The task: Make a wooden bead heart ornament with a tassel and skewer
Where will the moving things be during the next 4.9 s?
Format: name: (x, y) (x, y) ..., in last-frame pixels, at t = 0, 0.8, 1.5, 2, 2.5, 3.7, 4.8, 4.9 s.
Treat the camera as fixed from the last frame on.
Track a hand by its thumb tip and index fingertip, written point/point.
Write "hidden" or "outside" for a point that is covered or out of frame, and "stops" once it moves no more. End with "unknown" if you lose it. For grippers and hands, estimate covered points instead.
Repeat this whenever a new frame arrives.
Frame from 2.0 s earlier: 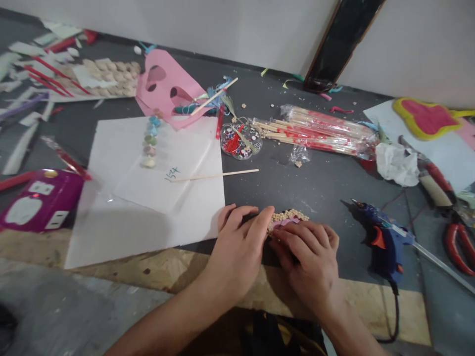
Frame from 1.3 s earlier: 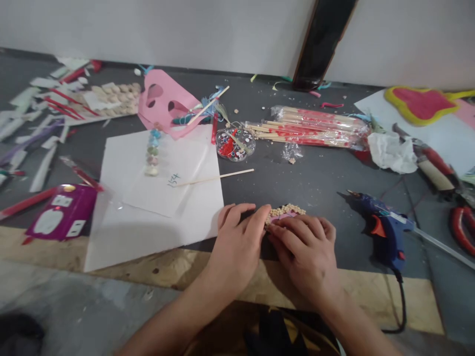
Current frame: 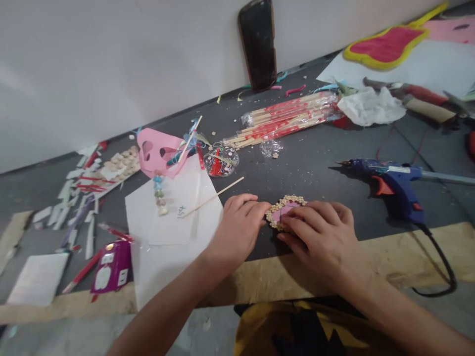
wooden bead heart with pink paper backing: (285, 214) (296, 208) (325, 223) (321, 227) (322, 222) (301, 209) (284, 196) (285, 196)
left hand: (260, 218)/(270, 208) (281, 207)/(292, 202) (314, 198)/(318, 195) (323, 214)/(322, 207) (327, 212)/(328, 206) (301, 198)/(299, 192) (278, 178)/(276, 176) (278, 178)/(276, 176)
right hand: (283, 230)/(283, 223) (303, 221)/(300, 218) (337, 199)/(333, 212) (336, 209)/(326, 223) (337, 211)/(321, 220) (443, 169)/(431, 153) (453, 186)/(454, 183) (433, 191)/(449, 195)

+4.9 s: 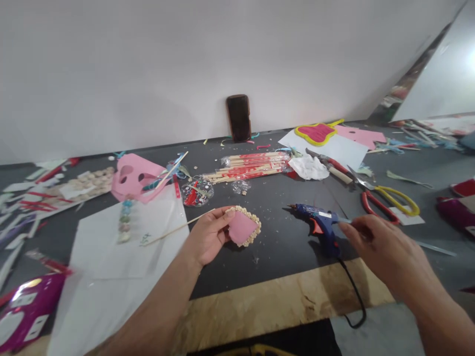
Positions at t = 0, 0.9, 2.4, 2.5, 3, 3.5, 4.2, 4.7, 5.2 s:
blue hot glue gun: (321, 220) (325, 220) (302, 255) (302, 255) (298, 258) (330, 217) (327, 206) stops
left hand: (237, 211)/(238, 210) (254, 228)/(255, 223) (253, 228)/(255, 220) (254, 228)/(255, 220) (254, 228)/(254, 220) (254, 228)/(254, 221) (249, 225)/(254, 218) (250, 225)/(248, 222) (250, 225)/(248, 222)
right hand: (336, 228)/(348, 231) (325, 243)/(312, 225) (298, 272)/(289, 245) (298, 273)/(289, 245) (295, 269)/(288, 245) (328, 228)/(323, 235) (258, 226)/(253, 218) (256, 223)/(253, 225) (256, 224)/(254, 226)

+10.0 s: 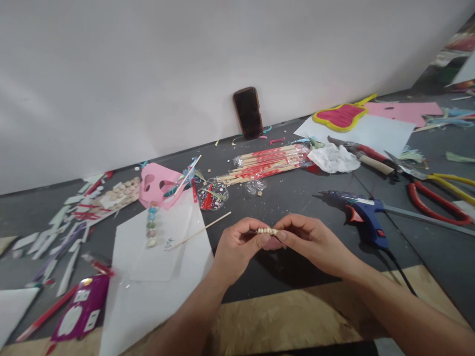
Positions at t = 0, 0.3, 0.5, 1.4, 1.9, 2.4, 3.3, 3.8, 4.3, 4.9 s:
wooden bead heart with pink paper backing: (269, 238) (269, 238) (269, 238) (270, 238) (269, 238) (269, 237) (269, 228) (269, 225) stops
left hand: (272, 235)/(269, 232) (272, 234)/(269, 232) (273, 235)/(270, 233) (272, 235)/(269, 232) (272, 235)/(270, 233) (271, 235)/(270, 231) (268, 235)/(270, 225) (261, 226)/(265, 221) (263, 227)/(261, 215) (269, 235)/(261, 216)

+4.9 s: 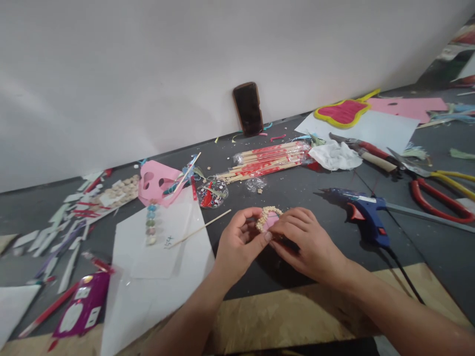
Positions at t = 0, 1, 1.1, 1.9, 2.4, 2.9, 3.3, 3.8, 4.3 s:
wooden bead heart with pink paper backing: (271, 222) (276, 226) (277, 226) (277, 225) (277, 225) (277, 225) (280, 239) (283, 252) (281, 243)
left hand: (270, 233)/(262, 214) (263, 227)/(257, 211) (262, 225)/(256, 210) (261, 220)/(261, 211) (261, 219)/(260, 211) (260, 218)/(260, 212) (266, 224)/(267, 220) (273, 232)/(271, 227) (277, 232)/(274, 229)
right hand: (273, 239)/(270, 235) (285, 213)/(281, 207) (284, 213)/(282, 207) (286, 212)/(284, 207) (286, 213)/(284, 207) (287, 213)/(285, 207) (286, 216)/(277, 215) (277, 227)/(277, 232) (280, 222)/(278, 219)

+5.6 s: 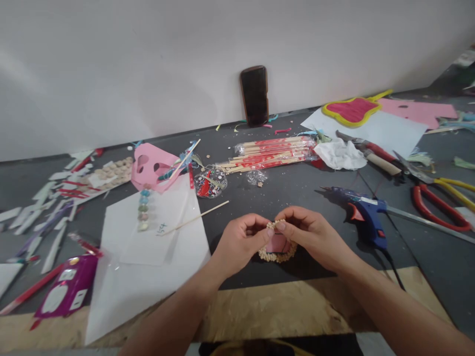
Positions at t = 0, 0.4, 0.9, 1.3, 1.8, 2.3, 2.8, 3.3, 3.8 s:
wooden bead heart with pink paper backing: (278, 242) (277, 242) (274, 230) (275, 230) (273, 230) (267, 224) (271, 223) (277, 229) (278, 228)
left hand: (274, 230)/(274, 230) (274, 230)/(274, 230) (267, 216)/(263, 217) (261, 210)/(264, 215) (261, 211)/(260, 215) (255, 205)/(254, 210) (257, 207)/(257, 212) (265, 211)/(262, 218) (266, 214)/(265, 217)
right hand: (277, 223)/(276, 225) (275, 224)/(274, 226) (282, 220)/(273, 219) (281, 224)/(275, 223) (286, 214)/(273, 217) (282, 224)/(279, 227) (285, 215)/(277, 216) (285, 213)/(279, 213) (294, 204)/(283, 209)

